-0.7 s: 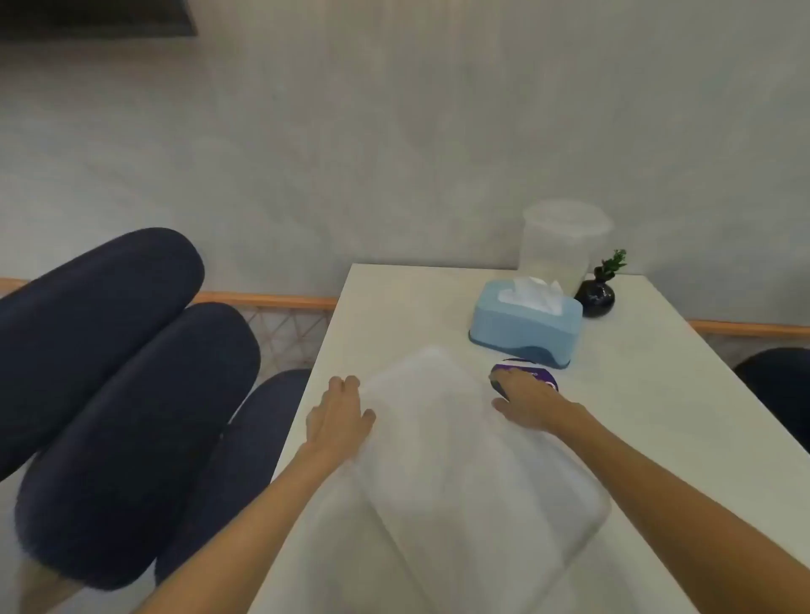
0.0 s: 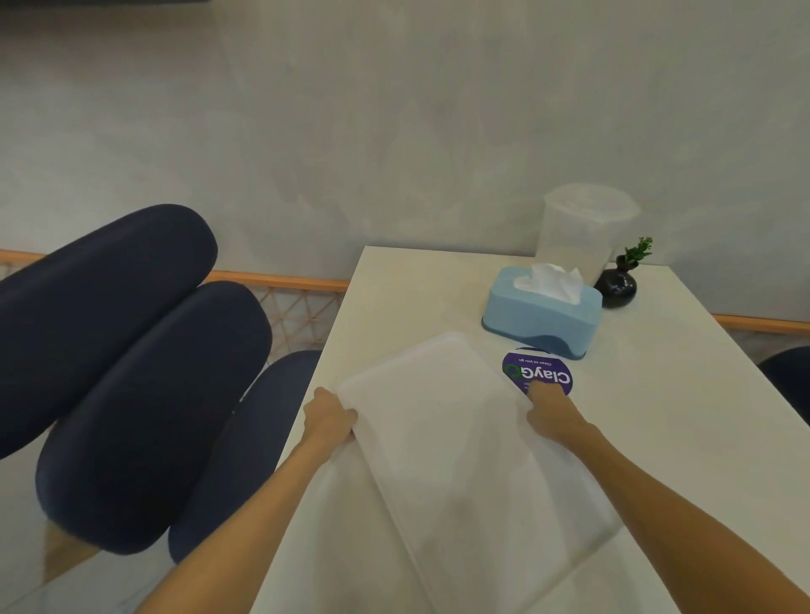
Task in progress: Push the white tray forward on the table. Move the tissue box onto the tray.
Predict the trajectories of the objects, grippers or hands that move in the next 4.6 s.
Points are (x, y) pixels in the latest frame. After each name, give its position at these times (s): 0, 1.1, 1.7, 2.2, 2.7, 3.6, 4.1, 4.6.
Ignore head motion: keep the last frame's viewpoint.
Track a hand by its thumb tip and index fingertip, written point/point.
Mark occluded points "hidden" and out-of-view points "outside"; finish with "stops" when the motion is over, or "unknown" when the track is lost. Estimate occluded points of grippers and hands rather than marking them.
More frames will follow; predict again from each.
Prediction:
white plastic tray: (466, 465) (396, 419) (398, 419) (391, 427) stops
light blue tissue box: (543, 309) (543, 309) (543, 309) (543, 309) (542, 307) (415, 266) (404, 250) (402, 247)
left hand: (349, 415)/(340, 406) (307, 407)/(312, 400) (330, 376)/(330, 355) (467, 291)/(457, 282) (509, 281)/(502, 297) (385, 249)/(381, 265) (378, 232)/(371, 251) (377, 231)/(366, 243)
right hand: (536, 411)/(534, 397) (476, 410)/(480, 406) (489, 400)/(490, 396) (577, 330)/(597, 321) (583, 304)/(587, 310) (445, 253)/(453, 257) (428, 232)/(440, 241) (426, 230)/(444, 236)

